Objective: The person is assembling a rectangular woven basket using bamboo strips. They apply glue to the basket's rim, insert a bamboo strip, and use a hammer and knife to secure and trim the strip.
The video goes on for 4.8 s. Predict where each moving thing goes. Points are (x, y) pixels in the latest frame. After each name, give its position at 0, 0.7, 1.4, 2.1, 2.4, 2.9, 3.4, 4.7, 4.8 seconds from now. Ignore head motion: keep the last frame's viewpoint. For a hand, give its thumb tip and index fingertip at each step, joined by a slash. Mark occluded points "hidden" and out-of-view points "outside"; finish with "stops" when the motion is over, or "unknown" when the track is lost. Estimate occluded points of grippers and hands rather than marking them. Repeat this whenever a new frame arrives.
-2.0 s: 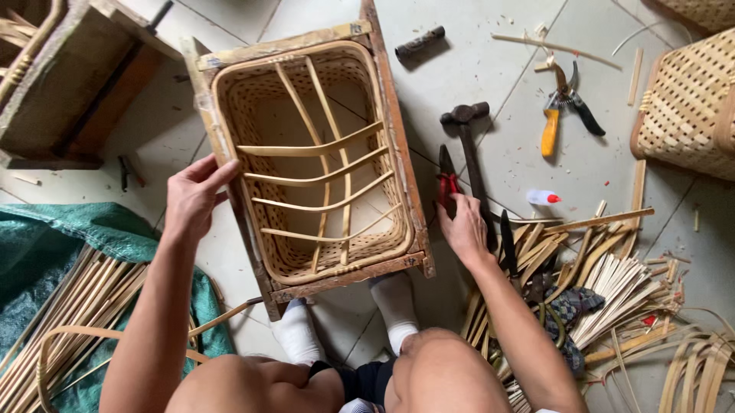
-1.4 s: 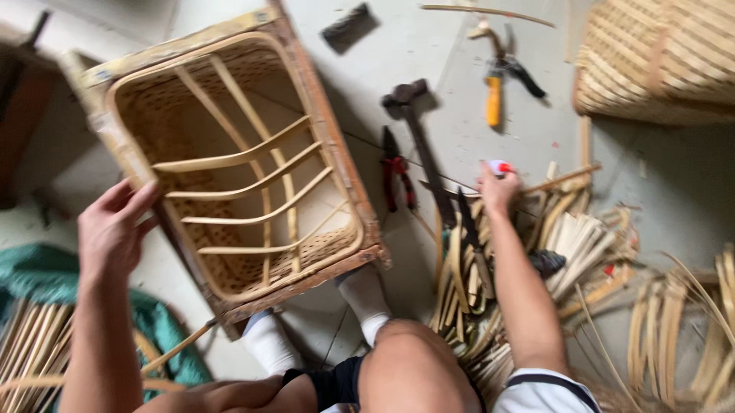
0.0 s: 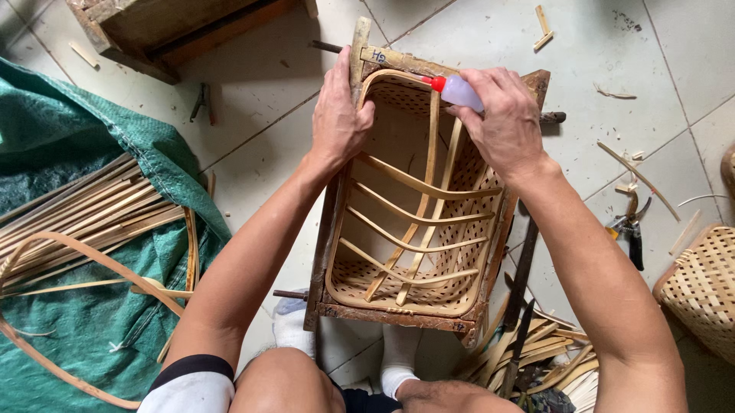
small glue bottle with red cap: (458, 91) (450, 84) (449, 84) (480, 95) (518, 105) (530, 110) (558, 159) (532, 163) (532, 163)
left hand: (365, 103)/(340, 42) (368, 104)/(344, 45) (366, 104)/(343, 45) (364, 104)/(348, 45) (366, 105)/(351, 45) (366, 104)/(356, 43) stops
right hand: (451, 109)/(460, 77) (449, 96)/(455, 66) (450, 93)/(459, 74) (481, 102)/(491, 86) (510, 115)/(525, 99) (531, 115)/(539, 103) (542, 173)/(555, 164) (532, 159)/(525, 168) (535, 158)/(528, 168)

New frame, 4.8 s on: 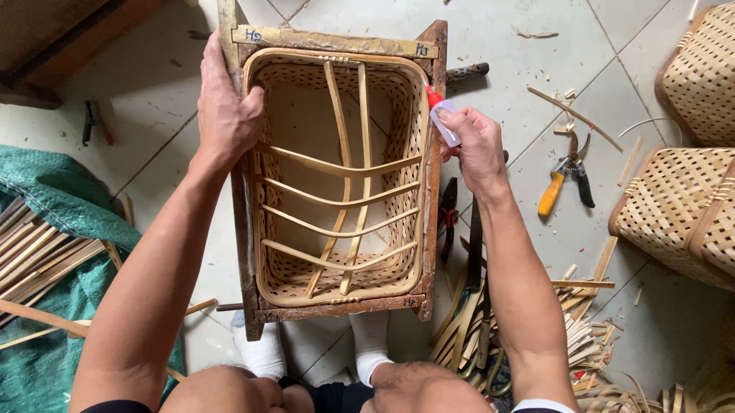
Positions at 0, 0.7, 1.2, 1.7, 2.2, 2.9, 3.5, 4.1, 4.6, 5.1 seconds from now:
small glue bottle with red cap: (443, 119) (436, 176) (437, 201) (434, 219) (434, 235) (437, 277) (432, 305) (440, 304) (430, 300) (414, 300)
woven basket in wooden mold frame: (336, 178) (336, 175) (339, 175) (337, 172) (338, 167) (343, 178) (340, 179) (343, 191) stops
left hand: (246, 91)/(218, 22) (249, 90)/(217, 22) (250, 92)/(217, 27) (250, 88)/(221, 36) (261, 75)/(224, 45) (289, 315)/(234, 267) stops
right hand: (447, 112)/(445, 124) (438, 170)/(436, 181) (437, 199)/(437, 207) (436, 215)/(436, 223) (434, 230)/(435, 238) (438, 273)/(437, 279) (435, 301)/(433, 308) (445, 317)/(447, 291) (437, 311)/(436, 288) (423, 312)/(418, 288)

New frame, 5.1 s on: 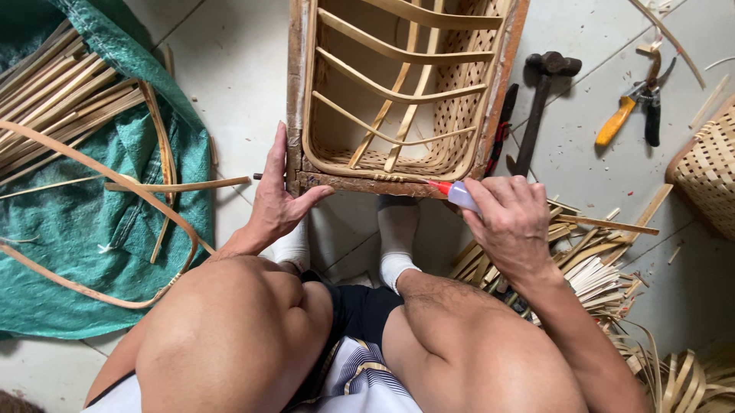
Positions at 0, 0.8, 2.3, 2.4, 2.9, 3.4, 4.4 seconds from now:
small glue bottle with red cap: (459, 195) (418, 186) (381, 186) (386, 177) (327, 98) (317, 103) (327, 17)
woven basket in wooden mold frame: (402, 63) (404, 58) (406, 52) (405, 51) (414, 47) stops
left hand: (329, 191)/(279, 125) (332, 193)/(280, 128) (316, 184)/(295, 128) (316, 184)/(295, 127) (310, 168)/(297, 130) stops
right hand: (465, 210)/(468, 181) (428, 199)/(423, 169) (388, 199)/(384, 173) (392, 187)/(388, 160) (338, 87)/(314, 75) (326, 84)/(305, 75) outside

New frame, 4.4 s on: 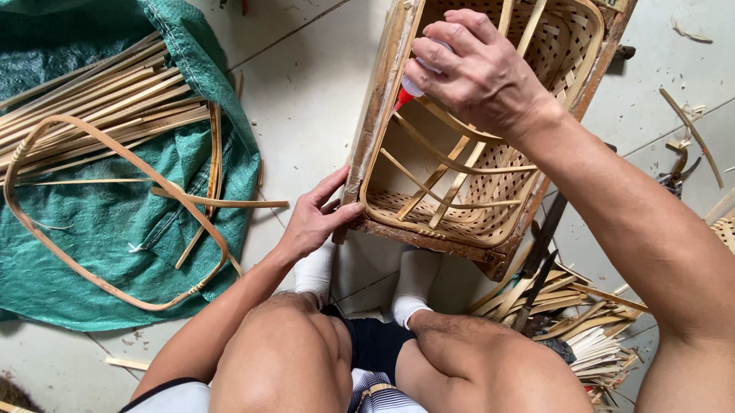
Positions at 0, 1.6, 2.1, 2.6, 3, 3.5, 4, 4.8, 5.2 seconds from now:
small glue bottle with red cap: (412, 85) hidden hidden outside outside outside outside (659, 37) (593, 135)
woven basket in wooden mold frame: (477, 118) (485, 103) (486, 105) (486, 102) (484, 104) (484, 106) (486, 104) (483, 105) (469, 94)
left hand: (356, 208)/(349, 167) (368, 202)/(359, 161) (368, 202)/(362, 159) (368, 199)/(361, 157) (368, 199)/(362, 156) (367, 199)/(361, 156) (368, 197)/(362, 154) (361, 196)/(356, 153) (358, 193)/(351, 150)

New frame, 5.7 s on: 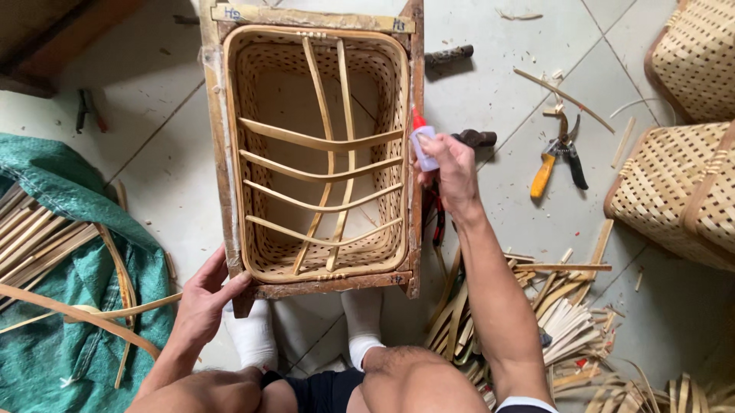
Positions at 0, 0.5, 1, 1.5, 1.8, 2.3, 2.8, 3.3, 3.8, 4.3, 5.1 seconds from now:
small glue bottle with red cap: (424, 145) (425, 123) (419, 192) (417, 239) (415, 252) (418, 289) (416, 293) (398, 289) (392, 291) (371, 290) (334, 293)
woven basket in wooden mold frame: (322, 151) (324, 154) (321, 154) (319, 160) (317, 165) (314, 169) stops
left hand: (246, 278)/(233, 239) (246, 280)/(235, 242) (245, 279)/(232, 238) (242, 284)/(230, 242) (241, 287)/(229, 245) (242, 289)/(231, 245) (245, 286)/(234, 247) (247, 287)/(224, 246) (250, 286)/(227, 245) (251, 294)/(233, 246) (248, 296)/(233, 249)
right hand: (427, 138)/(420, 146) (429, 119)/(421, 129) (422, 188)/(416, 196) (420, 233)/(413, 240) (418, 248)/(412, 255) (421, 286)/(416, 288) (409, 303)/(414, 287) (404, 302)/(401, 274) (399, 303)/(393, 276) (381, 302)/(373, 277) (340, 302)/(333, 279)

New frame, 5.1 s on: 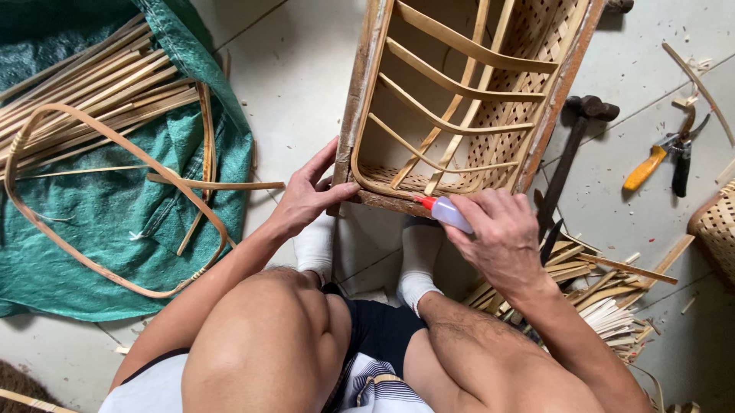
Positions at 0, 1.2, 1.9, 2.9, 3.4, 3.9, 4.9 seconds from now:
small glue bottle with red cap: (448, 212) (385, 132) (393, 77) (396, 49) outside outside outside
woven basket in wooden mold frame: (465, 80) (473, 88) (482, 80) (481, 79) (475, 66) (469, 60) (445, 50)
left hand: (352, 188)/(341, 138) (345, 181)/(338, 145) (352, 181)/(344, 146) (354, 181)/(347, 144) (352, 176)/(346, 141) (341, 170)/(340, 138) outside
right hand: (448, 223)/(455, 198) (399, 122)/(382, 107) (404, 59)/(397, 52) (406, 27)/(396, 16) outside outside outside

